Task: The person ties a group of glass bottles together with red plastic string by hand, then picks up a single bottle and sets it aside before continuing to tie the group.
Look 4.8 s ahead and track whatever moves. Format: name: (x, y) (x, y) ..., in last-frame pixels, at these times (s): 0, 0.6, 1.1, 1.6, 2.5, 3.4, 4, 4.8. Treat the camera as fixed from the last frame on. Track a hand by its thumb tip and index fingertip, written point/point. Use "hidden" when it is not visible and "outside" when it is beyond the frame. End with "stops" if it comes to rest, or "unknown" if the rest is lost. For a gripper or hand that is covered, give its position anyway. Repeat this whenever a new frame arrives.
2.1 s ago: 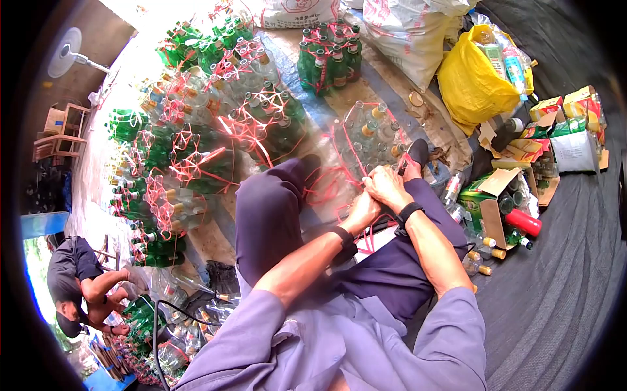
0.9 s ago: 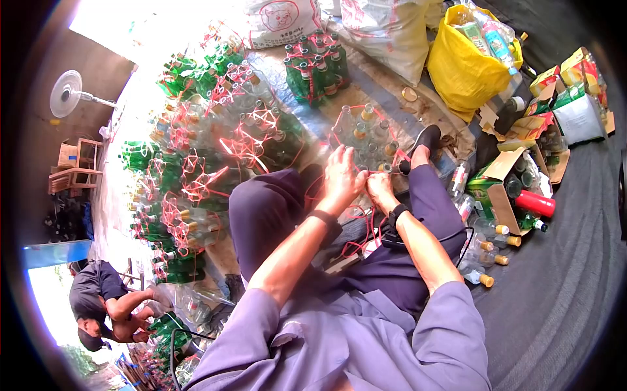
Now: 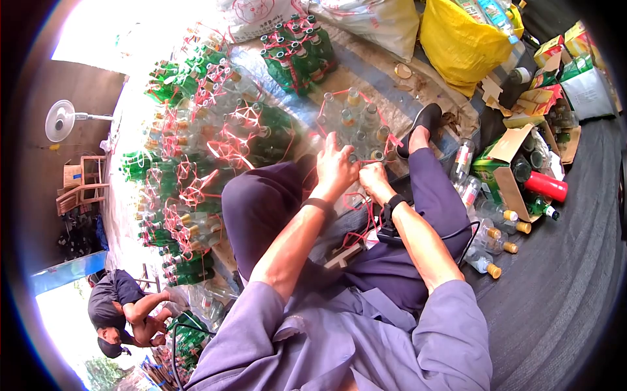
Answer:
red plastic string: (360, 164) (362, 164) (369, 161) (370, 156) (383, 145) (387, 143) (373, 146) (378, 146)
left hand: (358, 161)/(351, 147) (356, 161)/(352, 149) (356, 162)/(353, 150) (357, 161)/(353, 150) (370, 153)/(378, 134) (372, 151)/(384, 126) (356, 134)/(359, 125) (353, 128)/(357, 126)
right hand: (360, 170)/(359, 174) (365, 170)/(366, 175) (385, 156)/(388, 161) (386, 140)/(392, 145) (381, 146)/(396, 150) (384, 141)/(391, 142) (379, 145)/(387, 144) (397, 146)/(397, 146)

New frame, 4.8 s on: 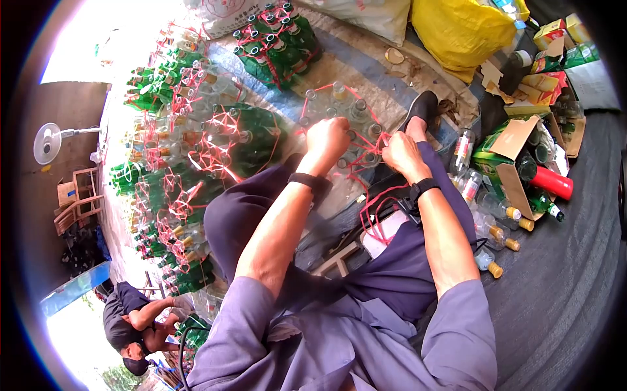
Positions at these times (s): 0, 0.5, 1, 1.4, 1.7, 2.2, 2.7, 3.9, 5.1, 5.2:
red plastic string: (369, 147) (379, 147) (382, 152) (382, 152) (382, 148) (374, 132) (379, 129) (372, 125) (365, 127) (366, 126)
left hand: (341, 129)/(346, 126) (377, 159)/(365, 127) (374, 155)/(365, 128) (374, 154)/(360, 123) (374, 156)/(358, 121) (372, 155)/(356, 121) (371, 154)/(359, 121) (365, 130)/(364, 126) (346, 138)/(341, 121) (354, 138)/(353, 116)
right hand: (391, 146)/(392, 144) (385, 148)/(391, 151) (392, 155)/(400, 157) (393, 152)/(401, 154) (399, 144)/(403, 147) (376, 113)/(385, 114) (374, 110)/(374, 111) (374, 117)/(375, 120) (374, 106)/(382, 111) (373, 105)/(381, 110)

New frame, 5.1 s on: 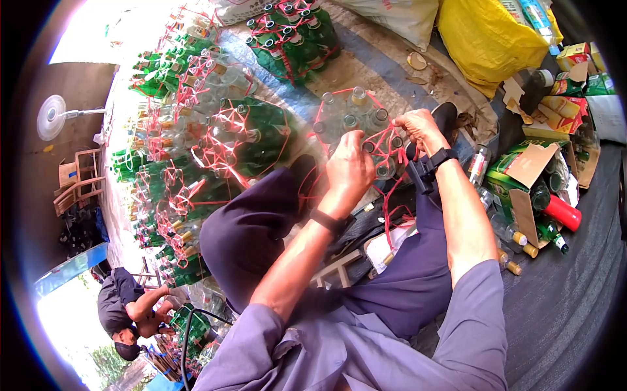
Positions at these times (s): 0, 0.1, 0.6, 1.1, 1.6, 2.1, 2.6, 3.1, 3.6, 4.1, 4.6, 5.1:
red plastic string: (384, 140) (386, 140) (400, 137) (395, 127) (395, 121) (381, 123) (365, 106) (369, 104) (368, 108) (371, 108) (370, 106) (383, 123)
left hand: (363, 150)/(360, 132) (372, 152)/(374, 129) (393, 158)/(401, 126) (392, 154)/(395, 131) (387, 154)/(389, 136) (387, 154)/(388, 136) (384, 154)/(389, 124) (383, 151)/(386, 124) (369, 125)/(363, 112) (369, 126)/(367, 124) (361, 117)/(361, 108) (361, 114)/(362, 109)
right hand: (395, 117)/(404, 123) (394, 116)/(403, 122) (395, 115)/(400, 120) (399, 107)/(404, 108) (401, 101)/(407, 102) (378, 104)/(385, 103) (366, 94)/(371, 94) (373, 96)/(373, 97) (372, 104)/(376, 108) (370, 100)/(376, 109) (369, 97)/(383, 111) (393, 113)/(402, 130)

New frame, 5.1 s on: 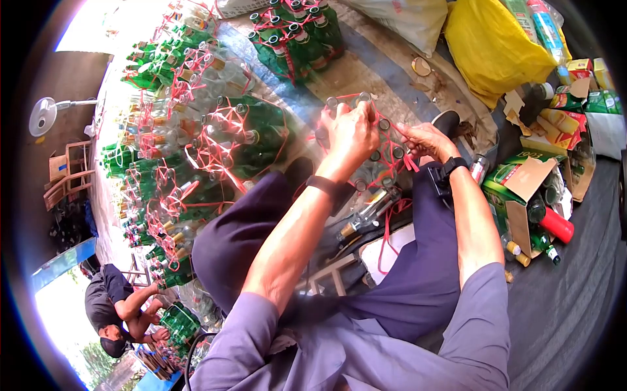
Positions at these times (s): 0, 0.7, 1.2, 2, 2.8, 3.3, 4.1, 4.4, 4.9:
red plastic string: (390, 132) (401, 131) (375, 125) (371, 123) (389, 128) (392, 123) (392, 119) (391, 127) (389, 134)
left hand: (369, 122)/(369, 117) (373, 127)/(371, 121) (353, 134)/(348, 132) (339, 124)/(341, 123) (363, 138)/(384, 111) (367, 126)/(388, 114) (364, 129)/(378, 117) (365, 150)/(372, 134) (347, 210)/(363, 183)
right hand: (400, 122)/(407, 140) (413, 137)/(415, 139) (390, 116)/(392, 121) (393, 116)/(394, 120) (395, 119)/(396, 120) (398, 114)/(401, 116) (408, 114)/(412, 116) (409, 118)/(415, 123) (410, 119)/(414, 121)

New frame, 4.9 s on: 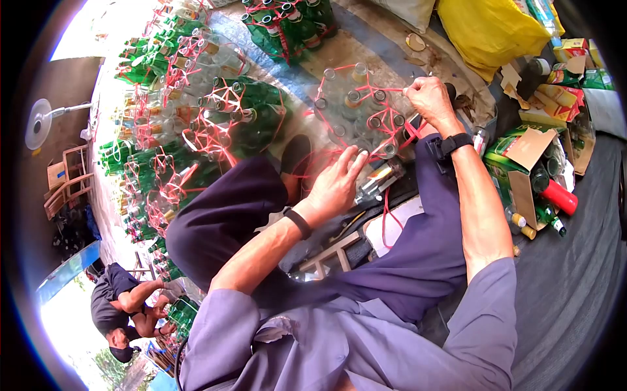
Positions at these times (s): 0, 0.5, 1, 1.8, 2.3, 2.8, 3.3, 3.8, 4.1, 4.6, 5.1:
red plastic string: (387, 103) (388, 116) (401, 140) (386, 129) (380, 122) (384, 115) (387, 114) (393, 121) (400, 126) (400, 187) (400, 203)
clear glass bottle with yellow label: (375, 183) (375, 183) (375, 183) (375, 183) (371, 192) (373, 195) (375, 198) (377, 202) (401, 215) (493, 260) (479, 294)
left hand: (349, 181)/(363, 151) (354, 177)/(368, 151) (371, 186)/(377, 177) (422, 121)/(407, 124) (417, 122)/(404, 131) (428, 127)/(414, 133) (427, 134)/(422, 143) (433, 157)/(424, 151) (435, 150)/(426, 145) (436, 146)/(423, 150) (439, 163)/(433, 157)
right hand: (407, 87)/(411, 89) (402, 92)/(403, 93) (406, 104)/(405, 114) (387, 131)/(393, 132) (381, 171)/(383, 180) (357, 183)/(354, 187) (361, 178)/(352, 184) (373, 207)/(368, 214) (398, 244)/(389, 249) (484, 310)/(472, 300) (487, 309)/(479, 306)

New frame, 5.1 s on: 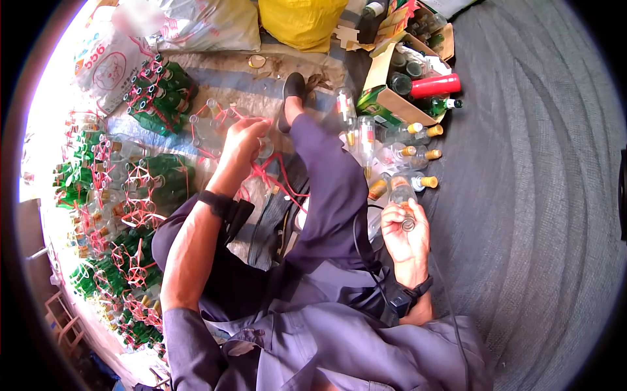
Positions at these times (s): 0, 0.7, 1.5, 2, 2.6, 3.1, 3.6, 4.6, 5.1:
clear glass bottle with yellow label: (403, 195) (379, 165) (390, 209) stops
clear glass bottle with red label: hidden hidden hidden hidden (375, 202) (375, 196) (378, 194) (389, 168) (390, 164)
left hand: (265, 119)/(265, 121) (273, 121)/(272, 121) (278, 128)/(275, 125) stops
right hand: (412, 196)/(402, 200) (393, 159)/(385, 159) (403, 206)/(400, 209) (398, 220)/(396, 222) (367, 236)/(368, 239) (361, 222)/(360, 227) (361, 224)/(364, 228) (400, 173)/(400, 178) (342, 210)/(344, 213)

